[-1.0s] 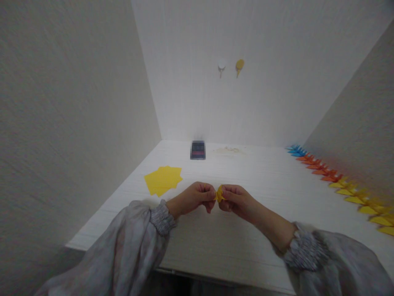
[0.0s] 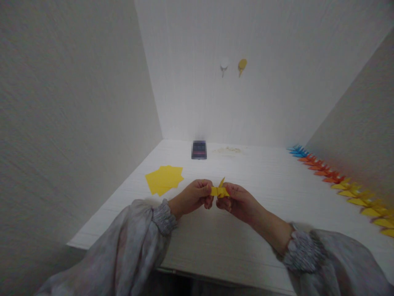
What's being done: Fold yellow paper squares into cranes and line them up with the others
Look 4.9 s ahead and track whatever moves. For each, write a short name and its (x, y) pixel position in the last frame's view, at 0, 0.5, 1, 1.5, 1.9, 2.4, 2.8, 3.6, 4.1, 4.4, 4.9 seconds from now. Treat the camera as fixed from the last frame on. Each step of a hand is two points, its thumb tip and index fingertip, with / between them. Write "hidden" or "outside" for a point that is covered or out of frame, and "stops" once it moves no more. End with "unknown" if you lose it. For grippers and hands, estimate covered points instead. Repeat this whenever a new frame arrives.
left hand: (211, 187)/(208, 195) (211, 184)/(208, 196) (209, 182)/(205, 194) (206, 181)/(206, 193) (215, 183)/(218, 186) (216, 185)/(214, 185) (219, 188)/(217, 186) (220, 190)/(220, 193) (219, 190)/(219, 193) (220, 190)/(219, 192) (219, 187)/(216, 185)
right hand: (226, 186)/(228, 196) (228, 186)/(230, 195) (230, 185)/(231, 195) (230, 184)/(231, 194) (223, 191)/(221, 199) (227, 186)/(221, 180) (224, 188)/(219, 184) (224, 190)/(225, 198) (226, 191)/(225, 201) (226, 189)/(224, 201) (226, 192)/(225, 187)

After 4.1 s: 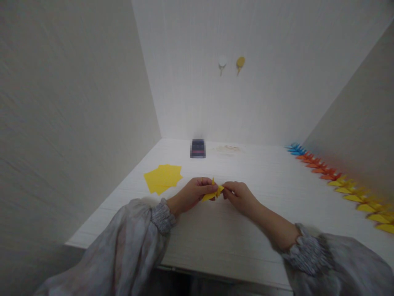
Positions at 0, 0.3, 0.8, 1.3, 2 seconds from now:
yellow paper crane: (216, 191) (217, 191) (215, 189) (222, 182) (221, 181)
left hand: (218, 188)/(218, 191) (218, 189)/(218, 191) (217, 185)/(215, 183) (220, 191)/(217, 190) (219, 192)/(215, 192)
right hand: (224, 189)/(224, 199) (225, 187)/(223, 199) (225, 190)/(223, 185) (228, 183)/(229, 188) (227, 182)/(229, 186)

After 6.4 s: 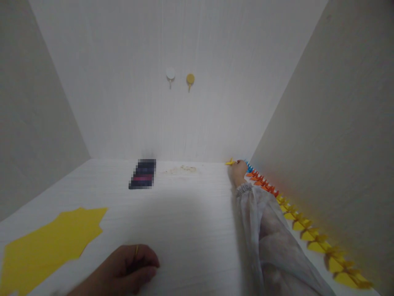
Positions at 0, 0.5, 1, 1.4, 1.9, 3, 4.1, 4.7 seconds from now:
yellow paper square: (54, 241) (54, 241) (54, 241) (59, 238) (72, 228) (140, 243) (139, 252) (148, 276)
left hand: (155, 270)/(154, 276) (157, 260)/(156, 263) (127, 266)/(135, 259) (83, 251)/(75, 236) (63, 252)/(69, 253) (104, 237)/(117, 229) (117, 277)/(127, 251) (124, 290)/(128, 254)

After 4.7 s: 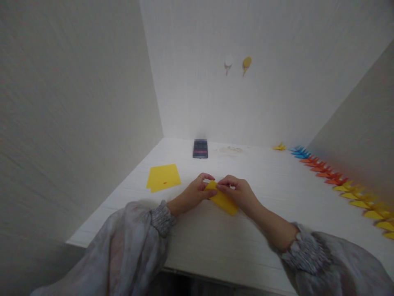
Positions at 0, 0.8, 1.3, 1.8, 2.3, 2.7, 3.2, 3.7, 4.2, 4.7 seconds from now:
yellow paper square: (223, 199) (222, 199) (222, 200) (222, 200) (226, 188) (223, 190) (223, 191) (223, 189) (224, 186) (224, 185)
left hand: (219, 191)/(214, 181) (219, 191)/(215, 182) (219, 191)/(214, 183) (219, 192)/(214, 183) (214, 181)/(213, 182) (214, 179)/(210, 183) (210, 174)/(212, 179) (214, 179)/(213, 182) (217, 182)/(217, 185) (220, 188)/(219, 190)
right hand: (219, 186)/(218, 188) (218, 186)/(218, 189) (217, 186)/(218, 189) (217, 186)/(217, 189) (226, 176)/(225, 179) (223, 176)/(223, 180) (223, 176)/(222, 179) (224, 175)/(223, 178) (225, 174)/(225, 176) (228, 171)/(225, 175)

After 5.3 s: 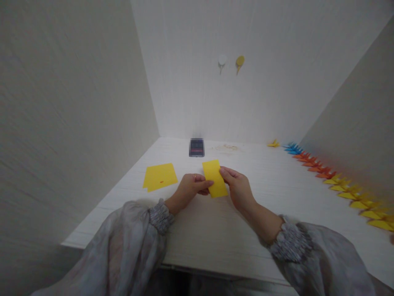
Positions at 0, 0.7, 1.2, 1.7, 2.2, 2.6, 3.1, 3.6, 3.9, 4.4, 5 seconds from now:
yellow paper square: (215, 178) (206, 178) (208, 176) (209, 176) (208, 176) (211, 176) (214, 185) (212, 193) stops
left hand: (214, 182)/(210, 186) (204, 172)/(203, 167) (203, 172)/(200, 170) (203, 173)/(199, 170) (203, 173)/(200, 170) (203, 171)/(204, 170) (204, 186)/(207, 188) (198, 196)/(207, 197) (207, 197)/(213, 192) stops
right hand: (221, 169)/(216, 170) (218, 180)/(217, 182) (221, 175)/(221, 178) (222, 175)/(221, 178) (222, 175)/(222, 178) (221, 174)/(222, 176) (226, 184)/(223, 187) (228, 195)/(223, 200) (225, 197)/(218, 198) (225, 200)/(209, 195) (227, 197)/(212, 190)

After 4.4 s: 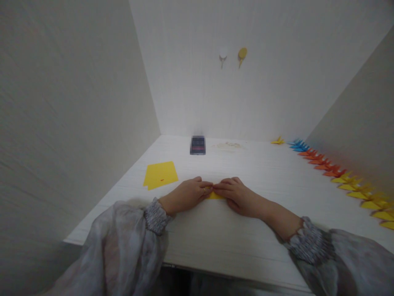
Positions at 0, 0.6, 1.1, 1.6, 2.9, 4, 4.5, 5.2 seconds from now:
yellow paper square: (214, 193) (215, 193) (216, 191) (216, 193) (214, 187) (211, 185) (220, 177) (221, 185)
left hand: (211, 195)/(214, 193) (211, 195)/(215, 191) (211, 194)/(215, 193) (213, 194)/(216, 185) (212, 174)/(213, 177) (211, 171)/(212, 173) (214, 175)/(214, 175) (213, 170)/(221, 181)
right hand: (228, 200)/(212, 194) (230, 197)/(214, 189) (238, 192)/(229, 188) (221, 192)/(221, 186) (220, 177)/(221, 185) (215, 181)/(215, 177) (220, 180)/(216, 173) (223, 181)/(217, 175)

